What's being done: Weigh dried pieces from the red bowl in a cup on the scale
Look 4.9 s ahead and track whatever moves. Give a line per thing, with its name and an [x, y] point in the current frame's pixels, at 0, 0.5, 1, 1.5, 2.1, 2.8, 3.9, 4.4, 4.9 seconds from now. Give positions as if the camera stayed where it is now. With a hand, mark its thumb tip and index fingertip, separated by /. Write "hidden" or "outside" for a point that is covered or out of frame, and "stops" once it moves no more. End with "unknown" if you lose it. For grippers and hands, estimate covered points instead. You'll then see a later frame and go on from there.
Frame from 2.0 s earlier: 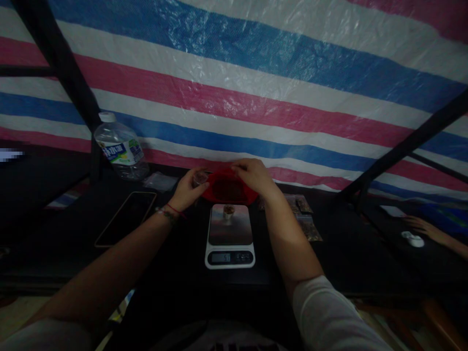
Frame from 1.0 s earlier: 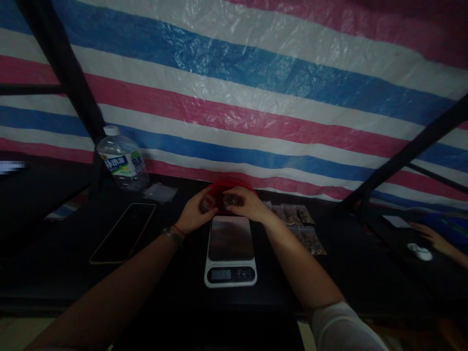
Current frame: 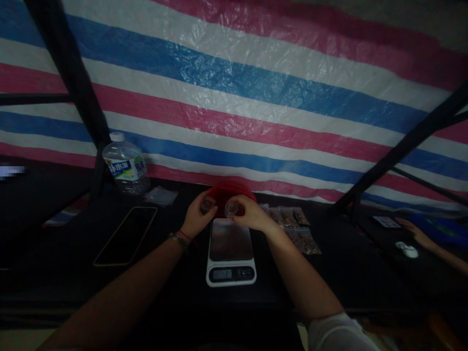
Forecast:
small clear plastic cup: [233, 208] [230, 238] stops
small clear zip bag: [208, 205] [211, 203] [215, 199] [219, 207] [216, 204] [216, 210] [317, 202] [267, 239] [267, 248]
black smartphone in a light case: [127, 236] [127, 236] [127, 236] [127, 236] [127, 236] [127, 236] [127, 236] [139, 227] [152, 218]
left hand: [216, 206]/[212, 191] [218, 207]/[211, 188] [217, 205]/[216, 196] [215, 201]/[214, 201] [210, 198]/[208, 198] [214, 203]/[214, 202] [118, 206]/[118, 201] unknown
right hand: [233, 217]/[226, 207] [221, 209]/[215, 201] [224, 193]/[216, 193] [219, 201]/[220, 201] [222, 198]/[221, 199] [215, 203]/[214, 204] [335, 180]/[327, 183] [275, 227]/[272, 227] [255, 222]/[244, 204]

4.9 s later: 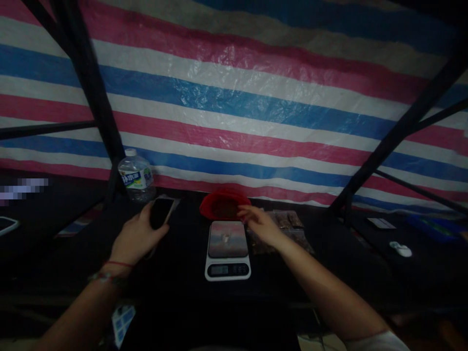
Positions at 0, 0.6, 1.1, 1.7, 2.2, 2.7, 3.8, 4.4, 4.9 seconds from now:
black smartphone in a light case: [158, 220] [233, 200] [247, 202] [247, 203] [247, 203] [247, 204] [235, 213] [230, 219] [240, 222]
left hand: [172, 221]/[160, 200] [230, 195]/[215, 172] [204, 207]/[202, 215] [203, 215]/[211, 213] [193, 223]/[199, 219] [125, 270]/[132, 258] [220, 232]/[220, 201] [223, 228]/[225, 200] [211, 213]/[214, 195]
right hand: [247, 222]/[237, 206] [237, 218]/[237, 196] [242, 222]/[248, 204] [242, 223]/[247, 207] [252, 215]/[249, 206] [258, 209]/[248, 206] [245, 229]/[236, 214] [240, 234]/[232, 218] [251, 217]/[232, 221]

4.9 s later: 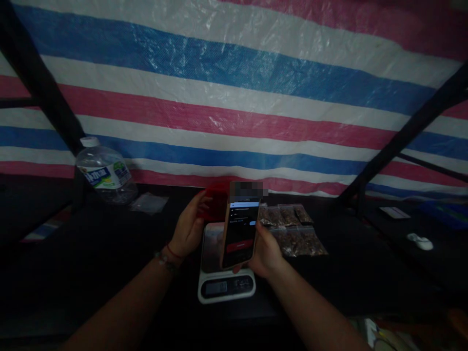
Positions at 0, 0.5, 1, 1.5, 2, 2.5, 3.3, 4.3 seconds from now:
black smartphone in a light case: [241, 227] [243, 219] [241, 213] [243, 212] stops
left hand: [202, 219]/[205, 193] [223, 244]/[230, 224] [227, 245]/[231, 229] [223, 244]/[231, 227] [222, 241]/[229, 225] [221, 239]/[228, 223] [213, 217]/[220, 211] [206, 208]/[210, 200]
right hand: [255, 222]/[231, 226] [259, 220]/[239, 216] [254, 225]/[244, 213] [251, 226]/[245, 213] [248, 228]/[244, 212] [246, 228]/[244, 213] [246, 229]/[244, 210] [247, 229]/[245, 208]

